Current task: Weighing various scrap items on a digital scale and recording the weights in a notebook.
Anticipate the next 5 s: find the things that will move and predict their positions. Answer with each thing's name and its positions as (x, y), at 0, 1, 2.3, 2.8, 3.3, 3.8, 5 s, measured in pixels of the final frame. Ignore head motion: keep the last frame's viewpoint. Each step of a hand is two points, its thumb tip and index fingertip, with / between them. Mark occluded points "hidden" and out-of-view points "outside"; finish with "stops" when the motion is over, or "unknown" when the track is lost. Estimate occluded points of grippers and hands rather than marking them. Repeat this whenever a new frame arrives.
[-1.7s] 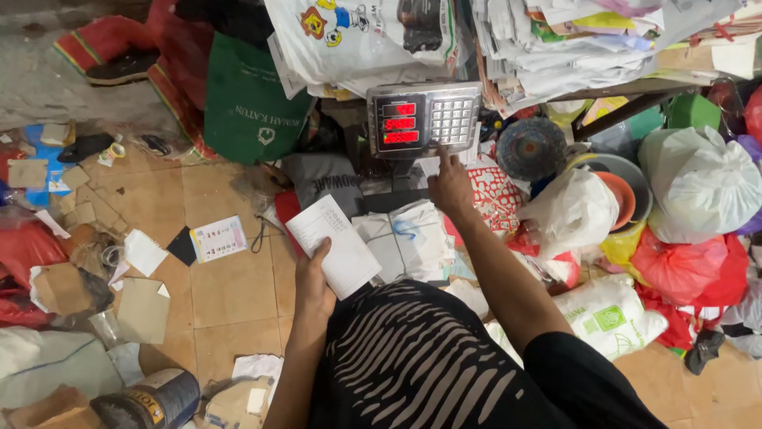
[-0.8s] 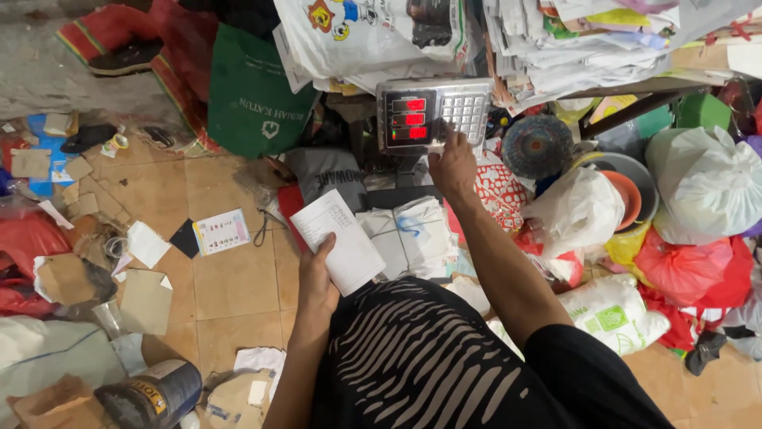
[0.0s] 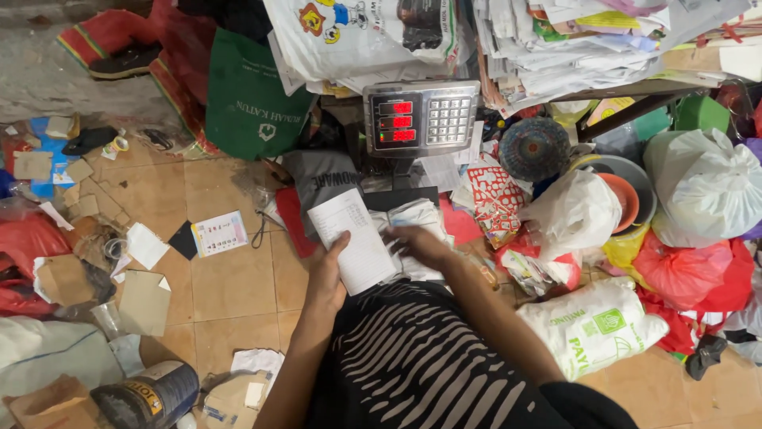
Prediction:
white lined notebook: (352, 241) (386, 272) (334, 223) (428, 210) (478, 232) (479, 236) (471, 238)
blue pencil: hidden (456, 249) (461, 239) (466, 265) (531, 326) (528, 327) (520, 323)
left hand: (346, 235)/(350, 227) (380, 266)/(384, 257) (326, 239)/(321, 212) (407, 229)/(409, 199) (450, 263)/(451, 218) (447, 274)/(446, 233) (432, 256)/(450, 223)
right hand: (393, 230)/(381, 235) (451, 250)/(451, 254) (453, 227)/(449, 234) (437, 237)/(437, 230) (470, 267)/(483, 261) (471, 274)/(490, 268) (462, 270)/(478, 268)

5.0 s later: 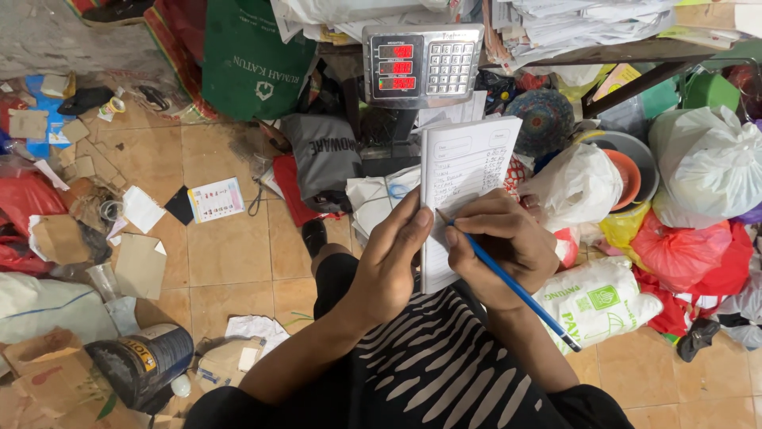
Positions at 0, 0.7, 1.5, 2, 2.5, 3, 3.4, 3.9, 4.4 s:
white lined notebook: (462, 197) (465, 195) (466, 197) (466, 196) (468, 196) (467, 198) (467, 201) (497, 180) (524, 168)
blue pencil: (508, 280) (524, 278) (524, 280) (527, 280) (527, 281) (529, 283) (581, 279) (568, 247) (587, 241)
left hand: (421, 214)/(442, 183) (423, 227)/(432, 192) (422, 222)/(434, 193) (432, 232)/(437, 195) (425, 218)/(441, 188) (425, 219)/(444, 190) (422, 206)/(447, 178) (384, 188)/(446, 152) (363, 166)/(417, 189)
right hand: (451, 227)/(467, 224) (464, 227)/(481, 225) (461, 228)/(478, 225) (467, 225)/(484, 222) (467, 225)/(485, 225) (471, 225)/(486, 225) (540, 226)/(538, 214) (510, 183)/(557, 169) (546, 176)/(582, 171)

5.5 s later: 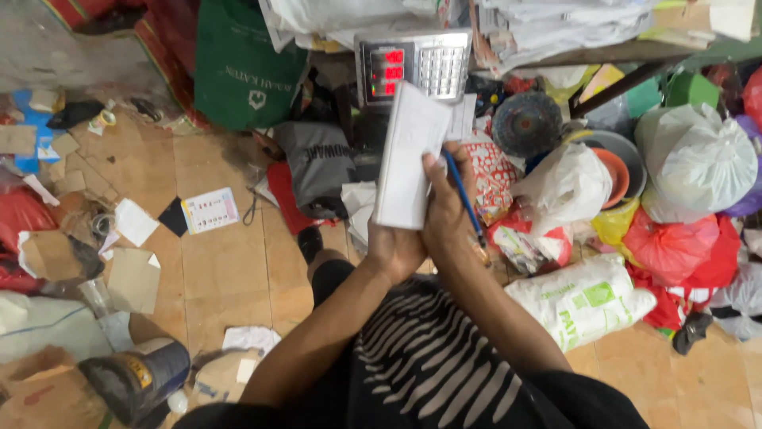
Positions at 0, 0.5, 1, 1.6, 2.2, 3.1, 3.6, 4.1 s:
white lined notebook: (411, 155) (402, 156) (464, 165) (403, 195) (441, 233) (409, 190) (417, 206) (419, 210)
blue pencil: (464, 198) (455, 191) (524, 190) (555, 193) (490, 206) (490, 259) (495, 272) (498, 269)
left hand: (390, 191)/(428, 178) (387, 192)/(418, 174) (379, 169)/(431, 159) (399, 201)/(409, 193) (430, 224)/(445, 222) (413, 193)/(414, 184) (422, 208)/(424, 196) (426, 211)/(428, 202)
right hand: (432, 164)/(444, 152) (421, 158)/(429, 143) (487, 156)/(498, 139) (567, 152)/(548, 154) (493, 154)/(462, 155) (454, 215)/(459, 204) (446, 224)/(464, 217) (446, 224)/(464, 221)

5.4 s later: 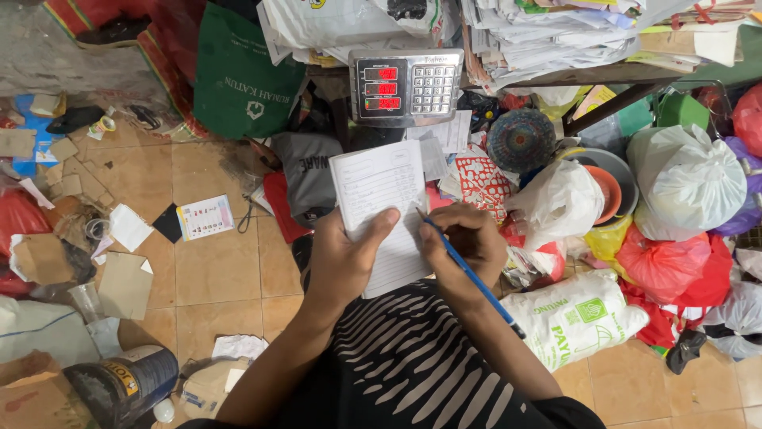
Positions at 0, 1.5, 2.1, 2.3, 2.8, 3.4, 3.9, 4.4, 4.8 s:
white lined notebook: (385, 217) (368, 219) (307, 185) (283, 176) (239, 158) (243, 148) (277, 170) (344, 217) (299, 240)
blue pencil: (470, 273) (463, 275) (400, 251) (378, 244) (337, 231) (344, 225) (394, 216) hidden hidden
left hand: (391, 213)/(394, 208) (379, 222)/(385, 216) (313, 188)/(326, 186) (287, 178)/(304, 177) (241, 158)/(264, 163) (248, 146)/(270, 145) (277, 168)/(295, 160) (344, 206)/(349, 211) (296, 234)/(294, 233)
right hand: (426, 230)/(441, 224) (410, 234)/(423, 227) (356, 207)/(368, 202) (339, 196)/(350, 194) (306, 182)/(317, 181) (313, 171)/(324, 169) (362, 173)/(370, 170) (348, 258)/(345, 231) (377, 241)/(381, 234)

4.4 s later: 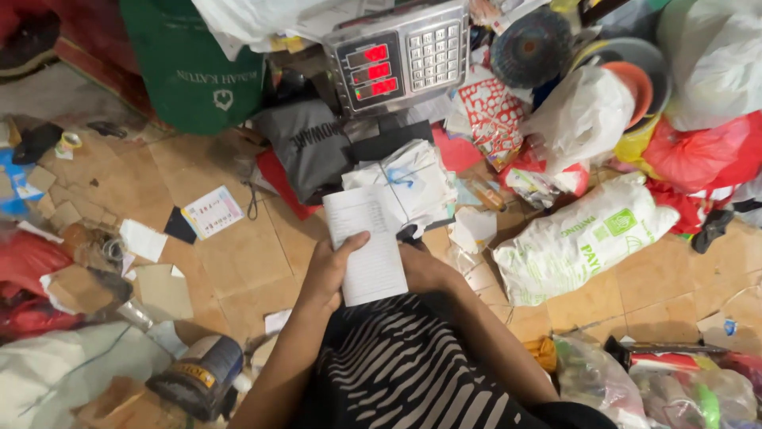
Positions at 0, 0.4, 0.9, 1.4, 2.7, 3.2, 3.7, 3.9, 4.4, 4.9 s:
white lined notebook: (366, 244) (320, 264) (313, 303) (294, 307) (385, 238) (356, 246) (304, 312) (296, 323) (304, 324) (304, 322)
white paper bundle with blue string: (402, 188) (402, 188) (366, 147) (379, 161) (504, 136) (491, 72) stops
left hand: (363, 236)/(368, 231) (315, 262)/(311, 255) (309, 304)/(308, 299) (291, 307)/(288, 301) (388, 239)/(377, 235) (358, 246)/(350, 241) (302, 310)/(298, 308) (296, 321)/(288, 317) stops
right hand: (380, 281)/(368, 248) (394, 213)/(396, 202) (382, 192)/(375, 170) (389, 201)/(391, 188) (502, 141)/(509, 132) (438, 184)/(436, 176) (406, 195)/(393, 177) (402, 187)/(398, 175) (396, 192)/(383, 169) (398, 203)/(399, 196)

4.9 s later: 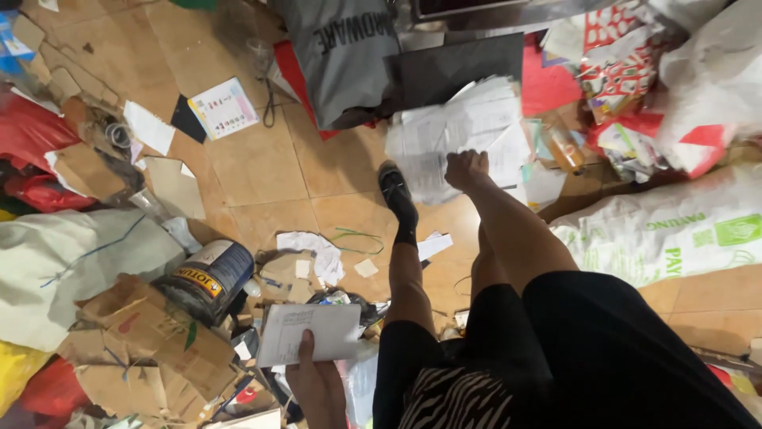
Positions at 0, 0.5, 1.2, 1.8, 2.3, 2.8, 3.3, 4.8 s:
white lined notebook: (310, 334) (346, 323) (451, 299) (536, 349) (396, 353) (335, 341) (377, 346) (285, 299)
blue pencil: hidden hidden hidden hidden (502, 325) (630, 357) hidden (358, 349)
tied bundle of printed sheets: (456, 141) (510, 177) outside stops
left hand: (306, 336)/(298, 321) (343, 328)/(333, 306) (456, 308)/(438, 279) (533, 352)/(539, 313) (378, 374)/(403, 314) (310, 355)/(337, 306) (364, 345)/(383, 306) (267, 297)/(284, 272)
right hand: (453, 171)/(456, 161) (512, 185)/(516, 179) (655, 117)/(647, 119) (529, 334)/(507, 312) (525, 407)/(520, 398) (562, 370)/(551, 353) (423, 406)/(424, 378) (481, 316)/(493, 292)

